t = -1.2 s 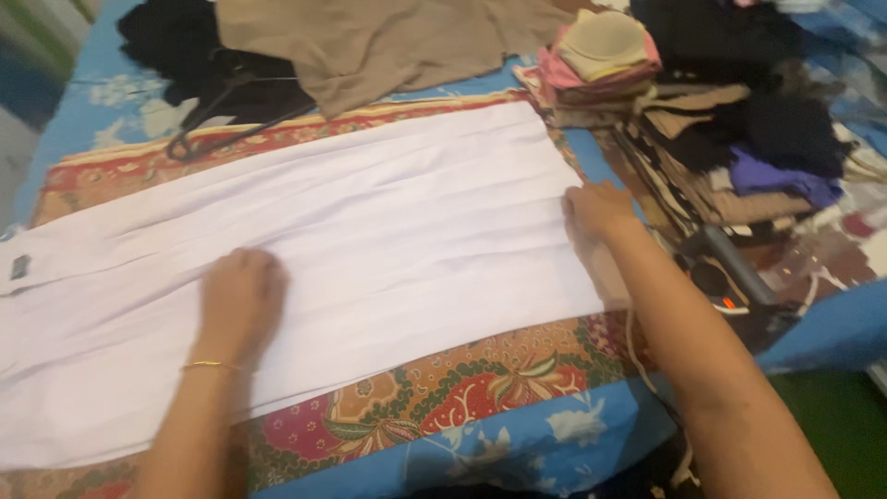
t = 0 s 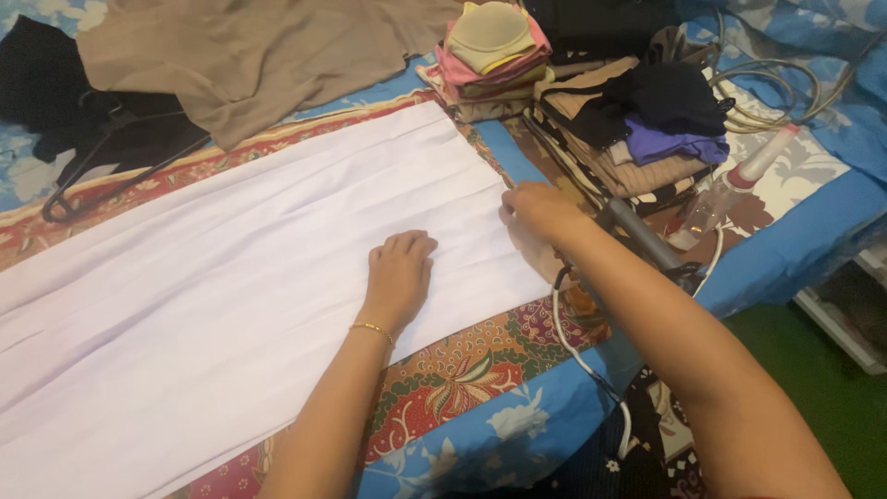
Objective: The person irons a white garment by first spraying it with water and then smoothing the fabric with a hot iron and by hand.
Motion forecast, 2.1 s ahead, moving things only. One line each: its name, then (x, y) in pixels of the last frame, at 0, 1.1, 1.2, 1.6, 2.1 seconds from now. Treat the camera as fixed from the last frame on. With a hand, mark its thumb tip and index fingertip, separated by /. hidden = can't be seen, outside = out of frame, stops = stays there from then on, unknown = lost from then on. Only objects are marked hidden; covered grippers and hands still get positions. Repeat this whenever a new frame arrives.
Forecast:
left hand: (430, 262)/(434, 249) (451, 280)/(438, 256) (453, 280)/(439, 255) (475, 296)/(445, 250) (507, 301)/(504, 286)
right hand: (503, 210)/(509, 210) (528, 269)/(539, 259) (547, 299)/(549, 284) (520, 258)/(525, 257) (602, 223)/(620, 189)

